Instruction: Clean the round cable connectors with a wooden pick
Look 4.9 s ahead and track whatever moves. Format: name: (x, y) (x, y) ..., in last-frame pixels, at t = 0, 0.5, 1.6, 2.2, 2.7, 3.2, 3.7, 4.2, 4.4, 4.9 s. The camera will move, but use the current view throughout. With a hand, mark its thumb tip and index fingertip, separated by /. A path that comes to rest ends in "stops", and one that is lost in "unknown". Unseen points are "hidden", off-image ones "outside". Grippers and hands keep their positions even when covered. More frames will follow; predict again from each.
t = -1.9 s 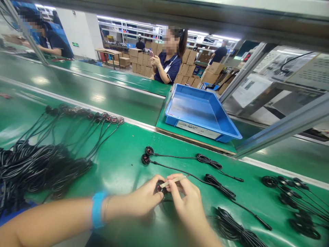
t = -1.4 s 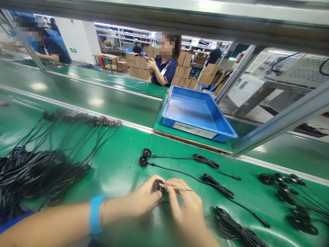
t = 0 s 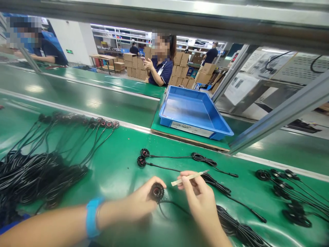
wooden pick: (189, 177) (173, 194) (177, 182) stops
round black connector with cable: (157, 191) (156, 190) (154, 191) (154, 187) (145, 198) stops
round black connector with cable: (141, 161) (141, 161) (141, 161) (141, 161) (141, 161) (151, 165) (156, 177) (158, 184) (157, 189) (154, 195)
left hand: (159, 208)/(164, 190) (163, 201)/(164, 190) (155, 193)/(161, 193) (151, 186)/(158, 178) (145, 165)/(142, 156) (152, 174)/(150, 160) (155, 180)/(163, 167) (155, 179)/(164, 176) (156, 180)/(167, 184) (158, 180)/(162, 202)
right hand: (183, 179)/(181, 176) (168, 195)/(162, 195) (161, 203)/(158, 201) (160, 196)/(158, 200) (217, 186)/(209, 175) (178, 181)/(175, 169) (172, 192)/(168, 182) (171, 203)/(159, 188) (165, 208)/(156, 190) (160, 210)/(153, 194)

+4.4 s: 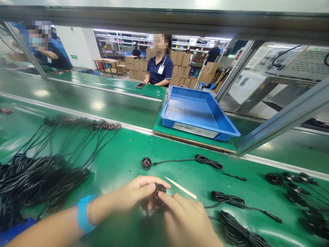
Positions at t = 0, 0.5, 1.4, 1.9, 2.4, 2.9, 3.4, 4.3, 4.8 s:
round black connector with cable: (159, 194) (157, 200) (159, 191) (156, 183) (157, 185) (158, 184) (157, 187) (157, 190) (157, 191)
left hand: (158, 185)/(170, 189) (161, 184)/(165, 208) (159, 180)/(168, 188) (159, 173)/(165, 177) (159, 179)/(165, 177) (162, 188)/(165, 180) (162, 192)/(168, 181) (159, 197)/(167, 186) (156, 196)/(167, 186)
right hand: (168, 214)/(158, 195) (163, 216)/(155, 199) (163, 207)/(156, 194) (166, 202)/(165, 191) (171, 197)/(167, 196) (173, 199)/(172, 203) (170, 200)/(171, 206) (165, 205)/(165, 210) (162, 206)/(161, 209)

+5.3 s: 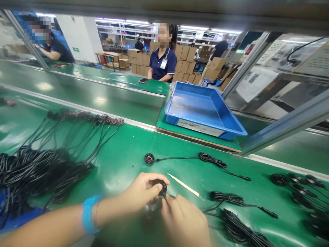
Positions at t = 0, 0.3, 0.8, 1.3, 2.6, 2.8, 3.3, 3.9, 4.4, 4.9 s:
round black connector with cable: (160, 187) (161, 188) (162, 189) (162, 188) (162, 189) (161, 187) (159, 188) (158, 190) (159, 192) (161, 199)
left hand: (164, 187)/(169, 184) (165, 191)/(170, 181) (164, 192)/(172, 180) (165, 193)/(172, 178) (164, 197)/(171, 183) (167, 196)/(169, 183) (161, 193)/(164, 185) (161, 192)/(164, 188) (160, 194)/(165, 193) (164, 210)/(168, 208)
right hand: (165, 201)/(165, 202) (166, 201)/(166, 204) (167, 200)/(169, 208) (169, 199)/(167, 198) (171, 197)/(166, 193) (171, 197)/(168, 194) (173, 200)/(167, 199) (170, 200)/(166, 199) (169, 201)/(167, 203) (170, 206)/(169, 213)

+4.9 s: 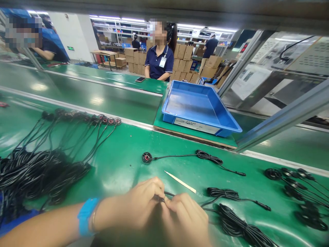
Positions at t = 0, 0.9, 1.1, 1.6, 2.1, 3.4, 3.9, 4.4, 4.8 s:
wooden pick: (180, 182) (180, 182) (180, 182) (180, 182) (187, 176) (181, 195) (179, 190) (182, 196) (177, 186)
round black connector with cable: (158, 197) (158, 187) (159, 196) (159, 178) (156, 179) (156, 184) stops
left hand: (160, 207)/(165, 205) (159, 192)/(165, 189) (160, 201)/(168, 203) (166, 186)/(166, 171) (163, 189)/(163, 176) (168, 192)/(164, 180) (164, 196)/(163, 183) (164, 193)/(164, 180) (162, 197)/(164, 184)
right hand: (167, 203)/(166, 209) (166, 197)/(164, 193) (167, 203)/(166, 204) (178, 183)/(175, 183) (185, 181)/(186, 184) (172, 192)/(167, 187) (169, 186)/(166, 190) (172, 193)/(165, 185) (171, 187)/(164, 187)

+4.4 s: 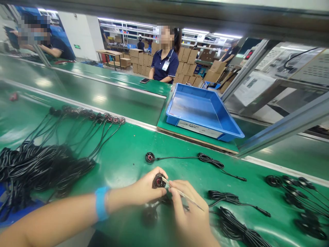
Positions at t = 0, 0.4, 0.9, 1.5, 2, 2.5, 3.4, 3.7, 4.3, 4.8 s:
wooden pick: (184, 196) (179, 186) (178, 187) (172, 193) (175, 200) (174, 199) (178, 190) (181, 188) (178, 194) (178, 188)
left hand: (166, 193)/(166, 180) (165, 197)/(166, 185) (164, 198)/(166, 185) (163, 200)/(165, 187) (164, 199)/(166, 183) (167, 195)/(167, 183) (165, 198)/(166, 184) (165, 198)/(166, 184) (165, 199)/(166, 184) (162, 201)/(166, 185)
right hand: (174, 193)/(169, 185) (174, 187)/(167, 187) (172, 190)/(164, 188) (171, 189)/(161, 192) (168, 198)/(162, 191) (165, 195)/(162, 190) (170, 191)/(165, 187) (172, 189)/(167, 186) (170, 194)/(164, 190) (171, 191)/(165, 186)

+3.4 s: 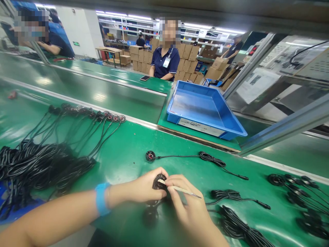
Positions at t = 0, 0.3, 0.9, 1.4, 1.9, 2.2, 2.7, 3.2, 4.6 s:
wooden pick: (179, 189) (182, 187) (179, 194) (179, 187) (181, 183) (180, 186) (172, 187) (192, 180) (190, 172)
left hand: (166, 196)/(167, 182) (166, 197)/(167, 183) (166, 198)/(167, 183) (163, 199)/(167, 183) (164, 197)/(167, 182) (163, 197)/(166, 183) (163, 201)/(165, 187) (163, 199)/(167, 185) (166, 182)/(163, 182)
right hand: (171, 190)/(166, 186) (173, 188)/(168, 185) (172, 193)/(165, 189) (172, 190)/(166, 185) (174, 184)/(169, 183) (174, 187)/(169, 185) (167, 187)/(160, 188) (183, 182)/(179, 182) (185, 173)/(181, 177)

